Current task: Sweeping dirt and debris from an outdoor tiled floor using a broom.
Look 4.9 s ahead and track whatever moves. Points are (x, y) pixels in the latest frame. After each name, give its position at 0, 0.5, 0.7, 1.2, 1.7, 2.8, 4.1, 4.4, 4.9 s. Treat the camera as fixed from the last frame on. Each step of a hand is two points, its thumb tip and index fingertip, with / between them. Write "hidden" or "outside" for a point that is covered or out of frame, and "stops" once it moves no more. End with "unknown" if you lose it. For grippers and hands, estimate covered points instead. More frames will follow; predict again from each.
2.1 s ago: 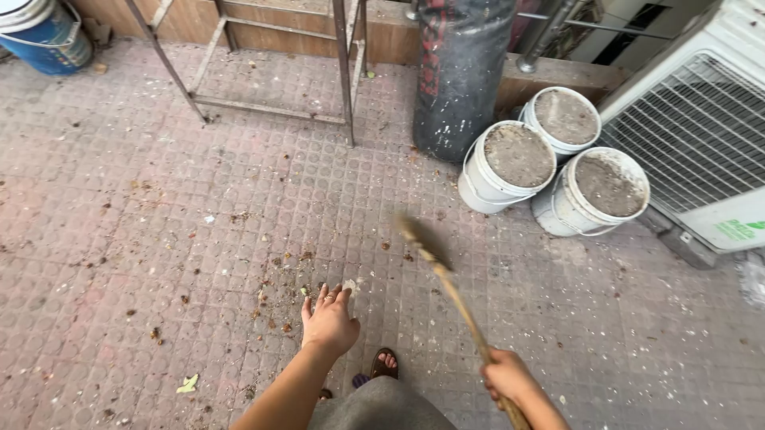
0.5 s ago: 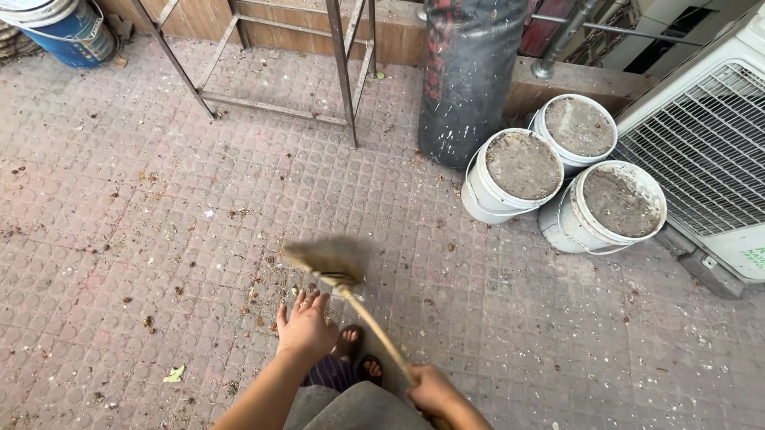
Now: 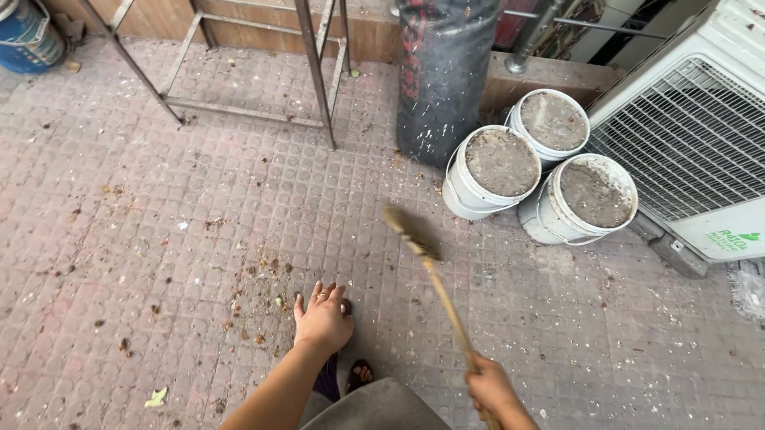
straw broom with wooden handle: (445, 301) (427, 264) (391, 240) (455, 207) (423, 178) (467, 132) (430, 123) (439, 103) (408, 78)
left hand: (344, 319)/(339, 286) (336, 267)/(332, 238) (338, 248)/(335, 219) (340, 195)/(336, 171) (330, 176)/(326, 152) (375, 127)/(365, 109) (376, 102)/(359, 86) (373, 98)/(354, 84) (357, 57)/(341, 43)
right hand: (466, 379)/(466, 351) (444, 321)/(438, 306) (429, 294)/(424, 282) (472, 257)/(469, 254) (456, 219)/(456, 219) (524, 151)/(536, 154) (469, 154)/(463, 154) (478, 139)/(473, 139) (462, 88)/(472, 91)

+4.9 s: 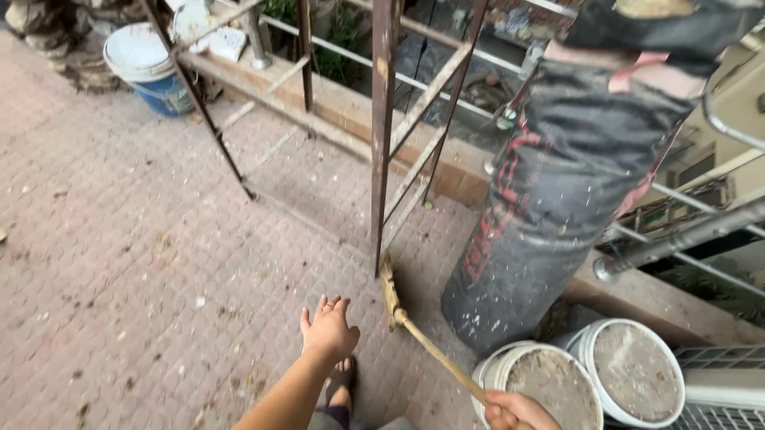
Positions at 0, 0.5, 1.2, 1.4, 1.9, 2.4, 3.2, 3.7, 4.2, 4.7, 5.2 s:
straw broom with wooden handle: (424, 342) (467, 267) (488, 178) (487, 175) (518, 162) (498, 181) (508, 156) (499, 182) (487, 187) (500, 160) (490, 167)
left hand: (353, 333)/(345, 300) (364, 258)/(358, 227) (404, 230)/(386, 212) (414, 238)/(394, 220) (429, 232)/(406, 222) (432, 230)/(409, 220) (403, 118)/(362, 99) (391, 119)/(377, 114) (385, 126)/(370, 114) stops
right hand: (487, 396)/(498, 410) (500, 301)/(500, 310) (510, 177)/(510, 179) (507, 171)/(505, 172) (542, 134)/(547, 138) (515, 162)/(514, 167) (550, 89)/(522, 127) (522, 141)/(516, 161) (509, 143)/(509, 166) (531, 124)/(526, 133) (509, 158)/(511, 164)

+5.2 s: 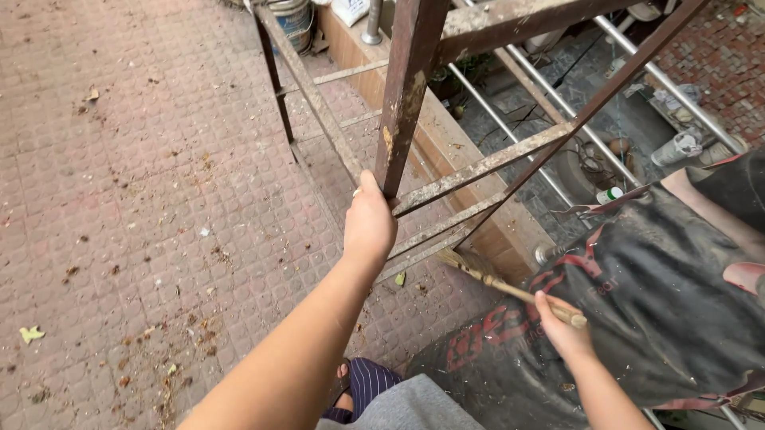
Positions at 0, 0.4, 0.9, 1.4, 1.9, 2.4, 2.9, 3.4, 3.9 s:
straw broom with wooden handle: (512, 290) (502, 315) (528, 347) (494, 415) (521, 389) outside outside outside outside
left hand: (383, 204)/(372, 190) (396, 274)/(368, 243) (376, 354)/(349, 326) (360, 419)/(335, 390) (352, 428)/(332, 395) outside/(272, 428) outside outside outside
right hand: (537, 296)/(540, 301) (535, 310)/(530, 311) (584, 339)/(572, 338) outside (560, 408)/(553, 393) outside outside outside outside

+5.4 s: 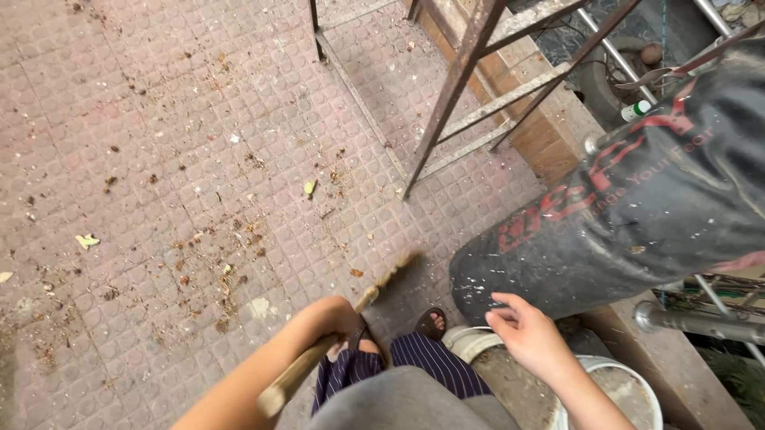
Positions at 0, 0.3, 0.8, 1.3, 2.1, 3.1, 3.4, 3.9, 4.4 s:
straw broom with wooden handle: (356, 309) (326, 276) (327, 279) (293, 250) (333, 262) (369, 213) (363, 202) (271, 138) (261, 133)
left hand: (346, 335)/(342, 342) (330, 283)/(326, 285) (315, 300)/(311, 312) (298, 259)/(294, 260) (332, 277)/(331, 281) (368, 229)/(363, 230) (372, 229)/(366, 227) (277, 143)/(275, 150) (252, 161)/(253, 167)
right hand: (490, 317)/(494, 298) (504, 325)/(507, 305) (488, 316)/(491, 297) (487, 293)/(492, 273) (478, 257)/(480, 239) (495, 167)/(490, 153) (486, 156)/(483, 141) (422, 127)/(423, 117) (369, 96)/(375, 89)

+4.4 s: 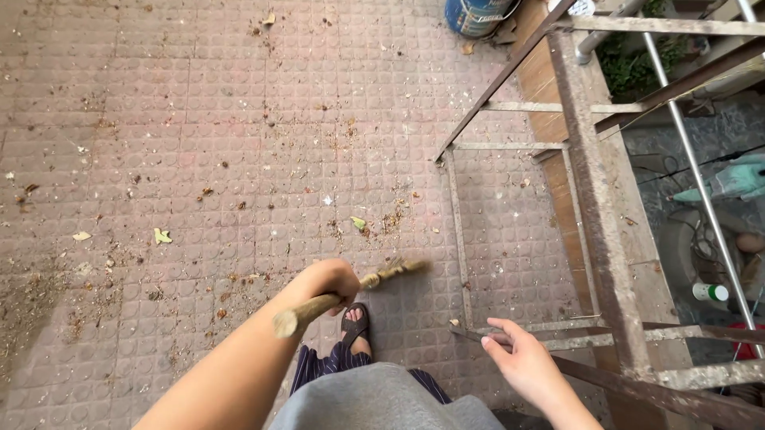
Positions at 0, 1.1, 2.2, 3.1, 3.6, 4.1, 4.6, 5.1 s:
straw broom with wooden handle: (353, 287) (362, 244) (357, 256) (369, 216) (398, 239) (410, 275) (390, 381) (386, 362)
left hand: (332, 316)/(330, 321) (355, 261)/(353, 263) (344, 258)/(339, 264) (381, 239)/(378, 238) (412, 254)/(413, 260) (354, 324)/(340, 318) (327, 395)/(312, 389) outside
right hand: (485, 342)/(491, 322) (496, 291)/(508, 275) (481, 284)/(496, 266) (424, 287)/(419, 291) (415, 289)/(412, 287) (441, 295)/(448, 301) (450, 393)/(442, 390) (429, 357)/(432, 363)

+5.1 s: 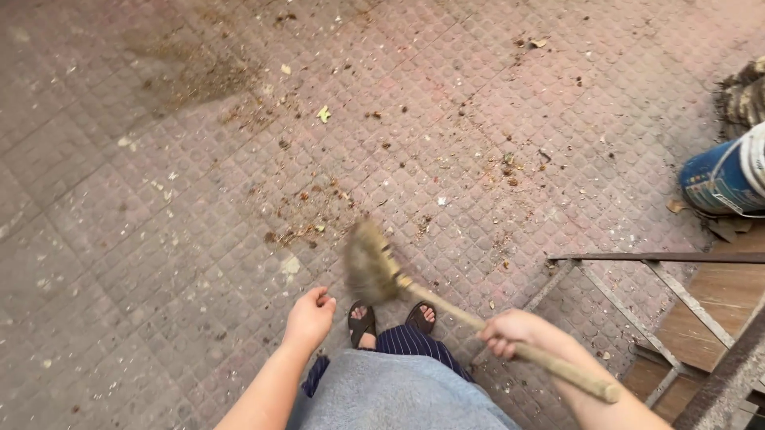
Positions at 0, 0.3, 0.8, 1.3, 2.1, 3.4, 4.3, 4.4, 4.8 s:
straw broom with wooden handle: (448, 307) (483, 286) (465, 284) (369, 322) (436, 275) (423, 282) (458, 220) (455, 218) (397, 256)
left hand: (333, 301)/(324, 290) (304, 290)/(293, 276) (305, 284)/(291, 268) (307, 291)/(290, 274) (308, 287)/(288, 270) (346, 302)/(321, 281) (339, 285)/(309, 265) (338, 279)/(308, 259) (329, 261)/(298, 242)
right hand: (483, 334)/(481, 340) (503, 311)/(505, 314) (488, 321)/(482, 314) (412, 360)/(413, 362) (475, 324)/(469, 321) (474, 327)/(469, 319) (492, 265)/(487, 262) (490, 262)/(483, 257) (436, 284)/(425, 278)

